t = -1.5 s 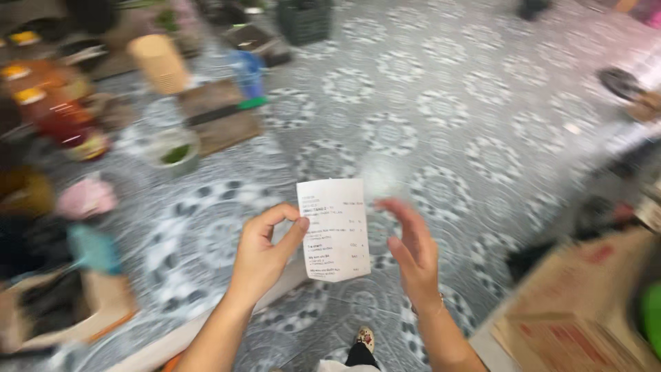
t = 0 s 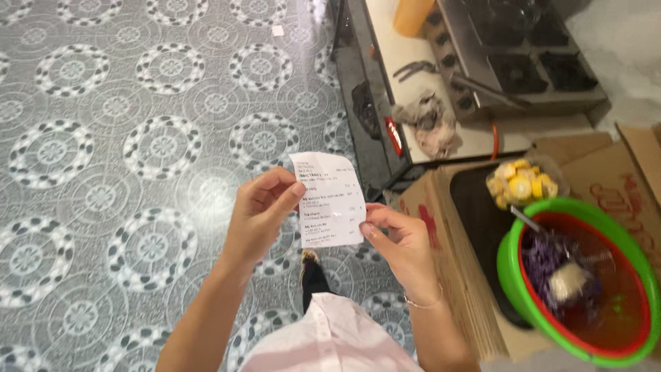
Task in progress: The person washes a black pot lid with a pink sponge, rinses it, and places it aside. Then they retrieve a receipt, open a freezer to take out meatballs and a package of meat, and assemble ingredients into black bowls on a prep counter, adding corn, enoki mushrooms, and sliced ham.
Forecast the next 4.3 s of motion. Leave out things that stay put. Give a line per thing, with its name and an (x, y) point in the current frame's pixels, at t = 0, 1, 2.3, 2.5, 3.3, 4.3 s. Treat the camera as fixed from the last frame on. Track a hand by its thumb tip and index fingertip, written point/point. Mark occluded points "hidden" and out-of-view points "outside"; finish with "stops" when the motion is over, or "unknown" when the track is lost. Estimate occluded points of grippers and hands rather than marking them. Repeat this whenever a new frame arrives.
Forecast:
white paper receipt: (329, 200) (335, 17) (398, 24) (386, 53) (381, 62) hidden
left hand: (300, 189)/(303, 194) outside/(320, 4) (391, 23)/(397, 14) (384, 50)/(390, 45) (331, 51)/(329, 48) (224, 33)/(222, 36)
right hand: (363, 228)/(361, 228) (345, 58)/(341, 63) (358, 151)/(374, 154) (358, 149)/(369, 151) (346, 130)/(359, 126) (307, 57)/(316, 60)

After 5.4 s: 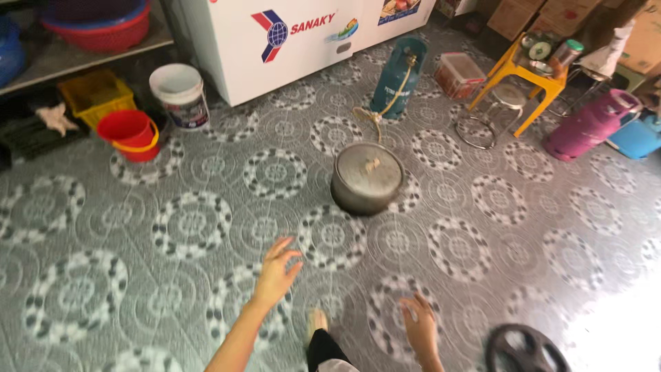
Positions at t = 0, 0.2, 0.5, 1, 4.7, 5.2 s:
left hand: (299, 263)/(299, 255) (287, 220)/(287, 213) (233, 196)/(231, 193) (313, 82)/(314, 78) unknown
right hand: (401, 302)/(400, 293) (390, 254)/(387, 249) (357, 149)/(353, 142) (380, 146)/(379, 141) outside/(368, 1) (414, 8)/(412, 11)

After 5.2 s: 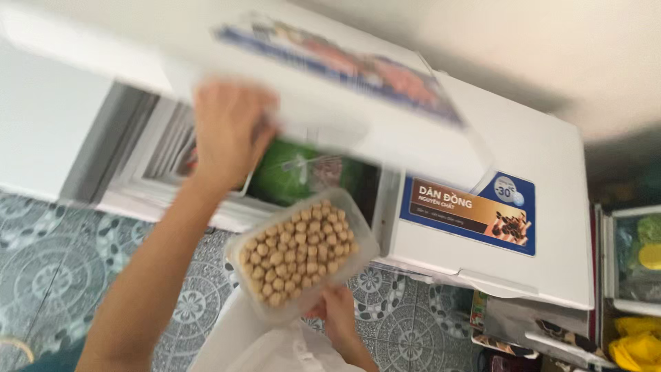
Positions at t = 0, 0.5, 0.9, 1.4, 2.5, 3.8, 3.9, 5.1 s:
clear plastic container of meatballs: (299, 255) (240, 297) (99, 261) (0, 101) outside stops
white freezer lid with meat picture sticker: (294, 77) (299, 114) stops
left hand: (274, 131)/(270, 106) (252, 196)/(254, 193) outside outside outside outside outside outside
right hand: (321, 288)/(315, 288) (293, 309)/(290, 318) (214, 250)/(212, 256) (120, 128)/(125, 137) outside outside outside outside

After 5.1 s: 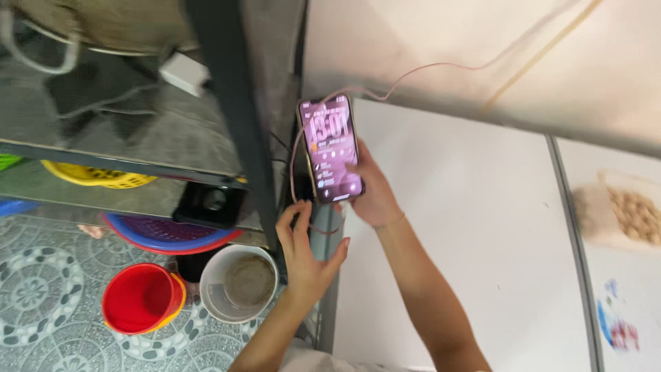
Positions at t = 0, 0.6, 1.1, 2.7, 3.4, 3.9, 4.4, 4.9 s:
plain white freezer lid: (460, 248) (460, 248) (460, 248) hidden hidden (533, 102) stops
smartphone with charging cable: (330, 150) (247, 81) (231, 83) hidden hidden hidden hidden hidden
left hand: (346, 240)/(305, 204) (319, 235)/(304, 216) (370, 298)/(371, 294) unknown
right hand: (348, 163)/(341, 133) (302, 52)/(292, 73) (405, 288)/(394, 279) (484, 322)/(472, 314) (465, 276)/(461, 270) (393, 296)/(384, 271) (388, 282)/(377, 255) (398, 269)/(388, 259)

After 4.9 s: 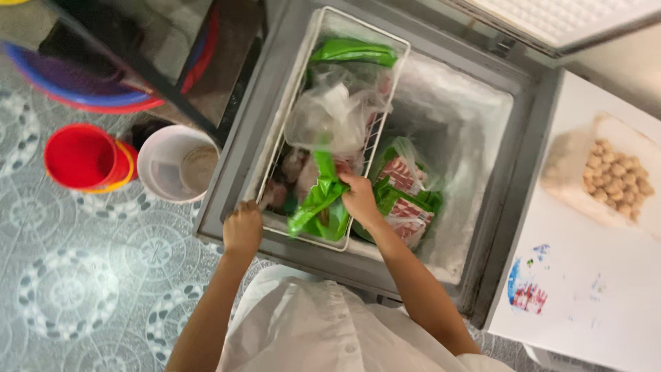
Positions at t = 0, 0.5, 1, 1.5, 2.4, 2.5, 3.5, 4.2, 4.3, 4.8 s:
clear plastic container of meatballs: (609, 178) (609, 178) (609, 178) (609, 178) (609, 178) (609, 178) (609, 178) (553, 145) (544, 145) (410, 214)
plain white freezer lid: (563, 21) (563, 21) (563, 21) (563, 21) outside outside (351, 136) stops
green package of meat: (321, 194) (399, 230) (536, 267) (590, 282) (590, 282) (590, 282) (590, 282) (590, 282) (590, 282) (598, 281)
small plastic-wrapped piece of red meat: hidden (371, 194) (561, 265) (633, 276) (633, 276) (633, 276) (633, 276) (579, 310) (541, 323) hidden
left hand: (255, 211)/(254, 208) (403, 235)/(402, 230) (531, 305)/(541, 301) (575, 87)/(613, 71) outside outside (280, 249)/(277, 238) (484, 139)/(477, 144) (475, 143)/(471, 147) (366, 226)/(373, 227)
right hand: (344, 189)/(336, 177) (429, 244)/(417, 234) (540, 305)/(539, 284) (594, 297)/(632, 297) unknown

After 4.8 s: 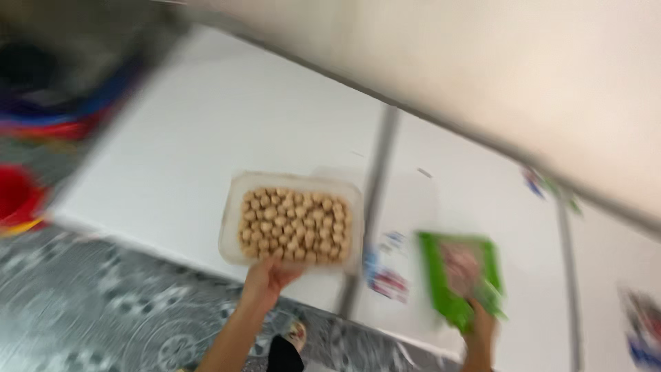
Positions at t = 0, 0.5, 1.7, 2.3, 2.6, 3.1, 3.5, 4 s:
clear plastic container of meatballs: (293, 222) outside outside hidden hidden hidden hidden hidden
green package of meat: (462, 277) (272, 192) outside hidden hidden hidden hidden hidden
left hand: (274, 258)/(282, 260) outside outside unknown
right hand: (489, 289)/(478, 289) (285, 166)/(291, 157) outside unknown

